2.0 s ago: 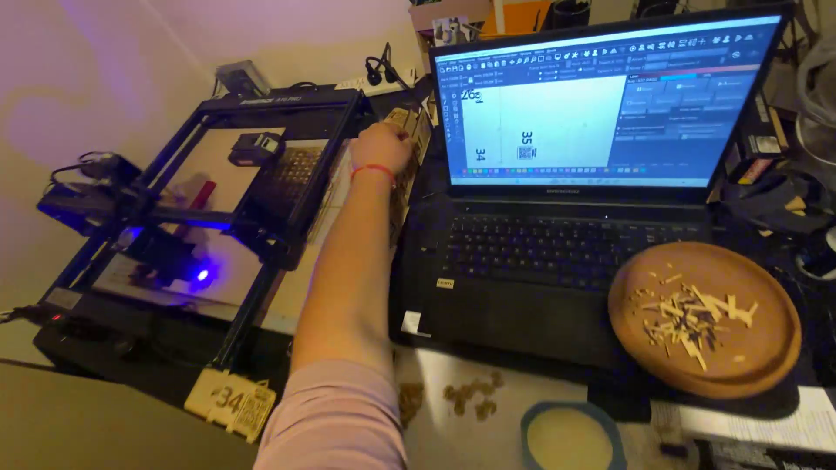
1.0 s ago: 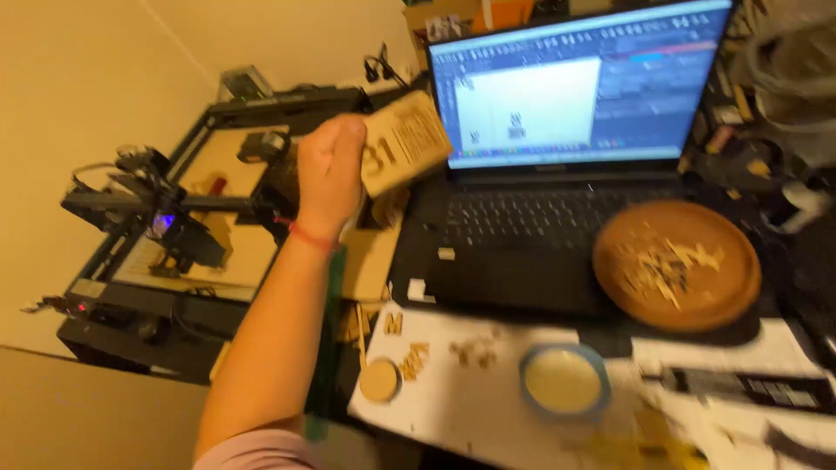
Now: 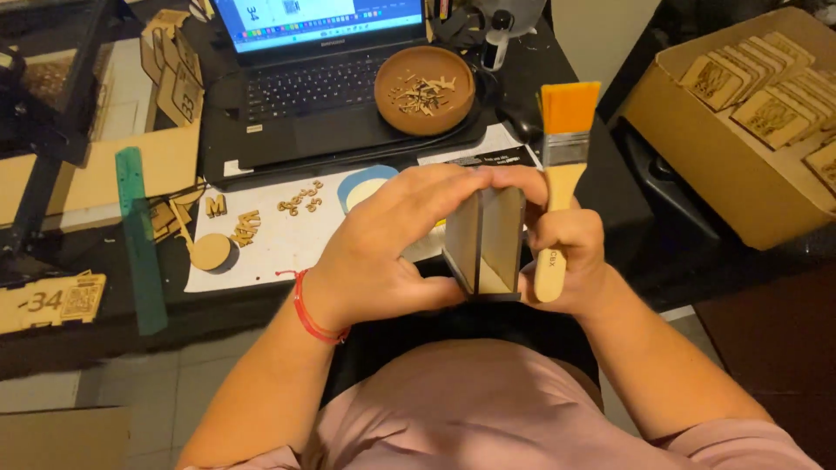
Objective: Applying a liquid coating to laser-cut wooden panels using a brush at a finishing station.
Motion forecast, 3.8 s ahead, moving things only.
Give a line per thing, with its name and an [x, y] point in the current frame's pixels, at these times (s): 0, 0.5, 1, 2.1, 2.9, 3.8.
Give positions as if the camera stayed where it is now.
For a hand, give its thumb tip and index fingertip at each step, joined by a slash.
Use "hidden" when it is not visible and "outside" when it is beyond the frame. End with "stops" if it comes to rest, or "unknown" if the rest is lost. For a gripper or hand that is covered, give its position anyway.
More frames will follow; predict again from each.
wooden holder engraved 31 with QR code: [485, 242] [467, 261] [406, 289] [283, 242] [347, 230] [380, 227]
wooden brush with orange bristles: [562, 183] [535, 210] [432, 262] [387, 146] [391, 185] [421, 249]
left hand: [470, 279]/[483, 181] [458, 292]/[456, 208] [426, 321]/[429, 306] [309, 270]/[306, 259] [365, 264]/[359, 251] [386, 273]/[369, 285]
right hand: [502, 282]/[543, 251] [476, 291]/[521, 275] [432, 324]/[439, 301] [377, 142]/[388, 168] [376, 176]/[369, 188] [398, 245]/[382, 245]

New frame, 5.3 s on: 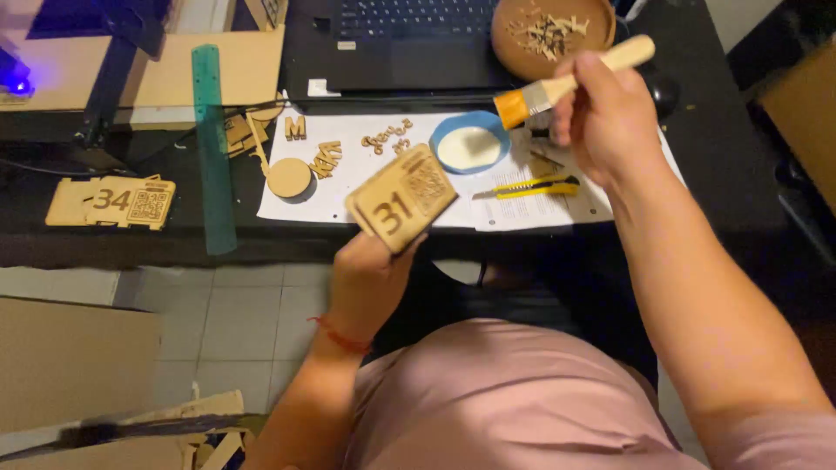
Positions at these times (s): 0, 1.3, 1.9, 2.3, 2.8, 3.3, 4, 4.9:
wooden holder engraved 31 with QR code: [402, 200] [472, 183] [483, 183] [487, 189] [494, 193] [497, 199] [509, 223] [511, 218]
wooden brush with orange bristles: [572, 82] [584, 163] [543, 252] [647, 187] [634, 198] [632, 212] [683, 199] [644, 299]
left hand: [419, 239]/[413, 226] [477, 229]/[480, 219] [471, 227]/[472, 242] [479, 228]/[489, 227] [488, 228]/[494, 234] [486, 234]/[499, 233] [499, 262]/[507, 252] [500, 260]/[517, 251]
right hand: [578, 60]/[558, 78] [564, 147]/[534, 158] [527, 248]/[509, 237] [626, 174]/[604, 175] [621, 185]/[596, 188] [613, 224]/[595, 205] [661, 207]/[643, 192] [639, 290]/[616, 273]

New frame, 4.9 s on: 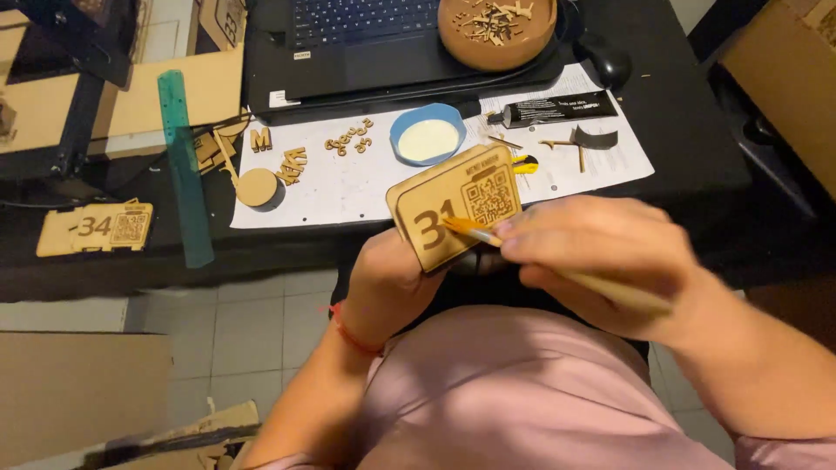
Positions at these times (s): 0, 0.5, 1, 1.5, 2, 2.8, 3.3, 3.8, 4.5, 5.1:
wooden holder engraved 31 with QR code: [455, 205] [446, 188] [379, 179] [315, 216] [404, 181] [417, 180] [418, 189] [426, 185] [422, 187] [431, 191]
wooden brush with orange bristles: [555, 265] [530, 262] [556, 134] [452, 93] [481, 128] [501, 119] [556, 128] [514, 199] [534, 177] [516, 239]
left hand: [449, 246]/[464, 235] [443, 234]/[435, 247] [389, 222]/[384, 243] [344, 250]/[338, 251] [422, 223]/[412, 227] [424, 222]/[422, 220] [429, 226]/[421, 232] [430, 228]/[417, 251] [434, 225]/[435, 230] [426, 230]/[426, 249]
right hand: [548, 257]/[532, 244] [512, 254]/[494, 259] [514, 140]/[496, 149] [445, 90]/[461, 102] [473, 105]/[477, 115] [483, 104]/[481, 122] [528, 111]/[531, 125] [496, 188]/[494, 206] [512, 161]/[511, 181] [512, 260]/[494, 245]

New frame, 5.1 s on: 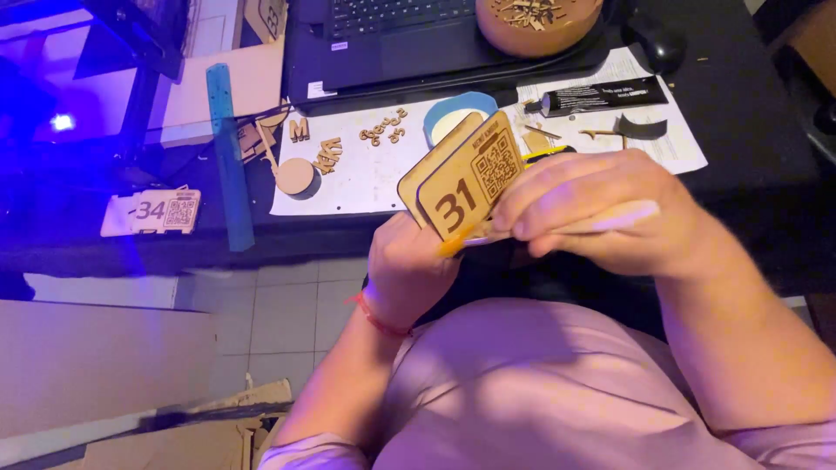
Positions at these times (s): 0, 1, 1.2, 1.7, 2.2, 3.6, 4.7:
wooden holder engraved 31 with QR code: [462, 179] [458, 202] [464, 189] [459, 177] [461, 180] [449, 194] [399, 184]
wooden brush with orange bristles: [549, 228] [686, 120] [570, 236] [553, 270] [540, 223] [717, 130] [725, 263]
left hand: [456, 219]/[456, 238] [466, 245]/[467, 234] [469, 234]/[468, 233] [457, 222]/[451, 250] [459, 215]/[465, 226] [458, 232]/[460, 229] [370, 207]/[415, 205]
right hand: [544, 250]/[525, 234] [645, 106]/[647, 125] [561, 194]/[567, 218] [532, 242]/[524, 261] [531, 191]/[529, 222] [716, 104]/[719, 121] [731, 265]/[727, 260]

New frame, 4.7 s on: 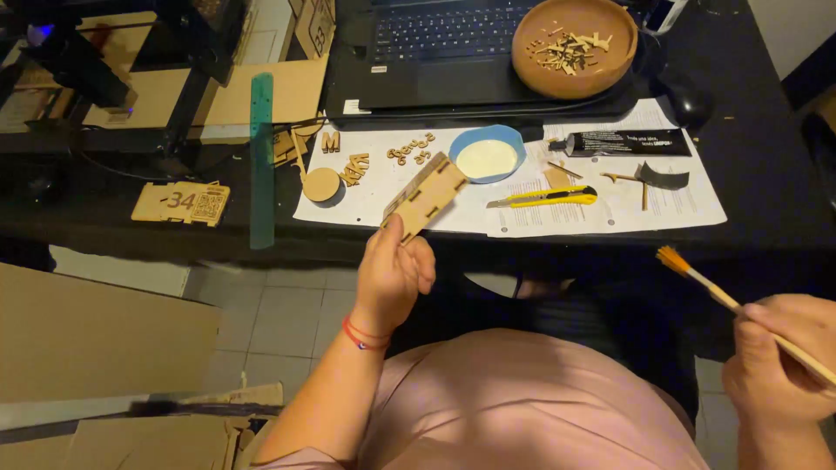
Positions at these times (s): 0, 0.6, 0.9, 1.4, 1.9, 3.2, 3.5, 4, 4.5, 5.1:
wooden holder engraved 31 with QR code: [425, 197] [422, 195] [419, 184] [497, 250] [522, 220] [361, 157] [375, 189] [399, 185] [454, 179] [463, 191]
wooden brush with orange bristles: [745, 313] [662, 254] [622, 188] hidden hidden [618, 113] [527, 100] [564, 94] [518, 141] [582, 154]
left hand: [394, 216]/[437, 219] [407, 209]/[424, 217] [384, 198]/[416, 223] [462, 282]/[452, 266] [479, 230]/[460, 187] [378, 214]/[383, 204] [385, 228]/[382, 224] [401, 230]/[411, 223] [454, 225]/[460, 222] [437, 249]/[460, 239]
right hand: [751, 316]/[746, 311] [649, 243]/[652, 243] [616, 191]/[609, 178] [545, 213]/[535, 218] [523, 234]/[508, 223] [614, 112]/[588, 102] [523, 90]/[527, 123] [569, 70]/[549, 95] [527, 117]/[508, 130] [567, 135]/[550, 150]

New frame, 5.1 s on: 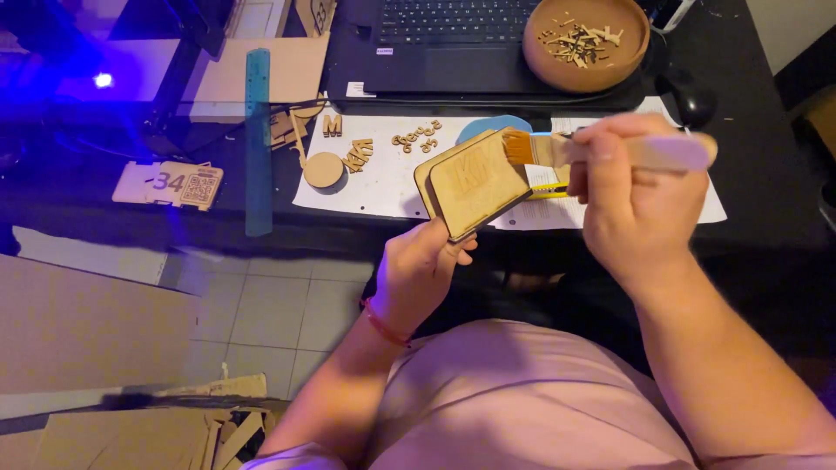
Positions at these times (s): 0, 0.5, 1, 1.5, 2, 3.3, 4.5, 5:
wooden holder engraved 31 with QR code: [473, 184] [480, 187] [484, 176] [479, 189] [475, 196] [476, 214] [396, 197] [399, 196]
wooden brush with orange bristles: [607, 150] [579, 160] [552, 237] [583, 160] [603, 163] [640, 229] [556, 103] [577, 94]
left hand: [444, 242]/[468, 233] [456, 239]/[472, 243] [466, 238]/[458, 256] [469, 244]/[473, 249] [451, 250]/[464, 256] [433, 273]/[464, 275] [398, 247]/[405, 248] [411, 238]/[419, 241]
right hand: [594, 130]/[573, 145] [591, 139]/[560, 151] [552, 223]/[526, 220] [595, 135]/[561, 152] [612, 139]/[575, 154] [618, 231]/[584, 237] [553, 96]/[550, 127] [583, 73]/[564, 94]

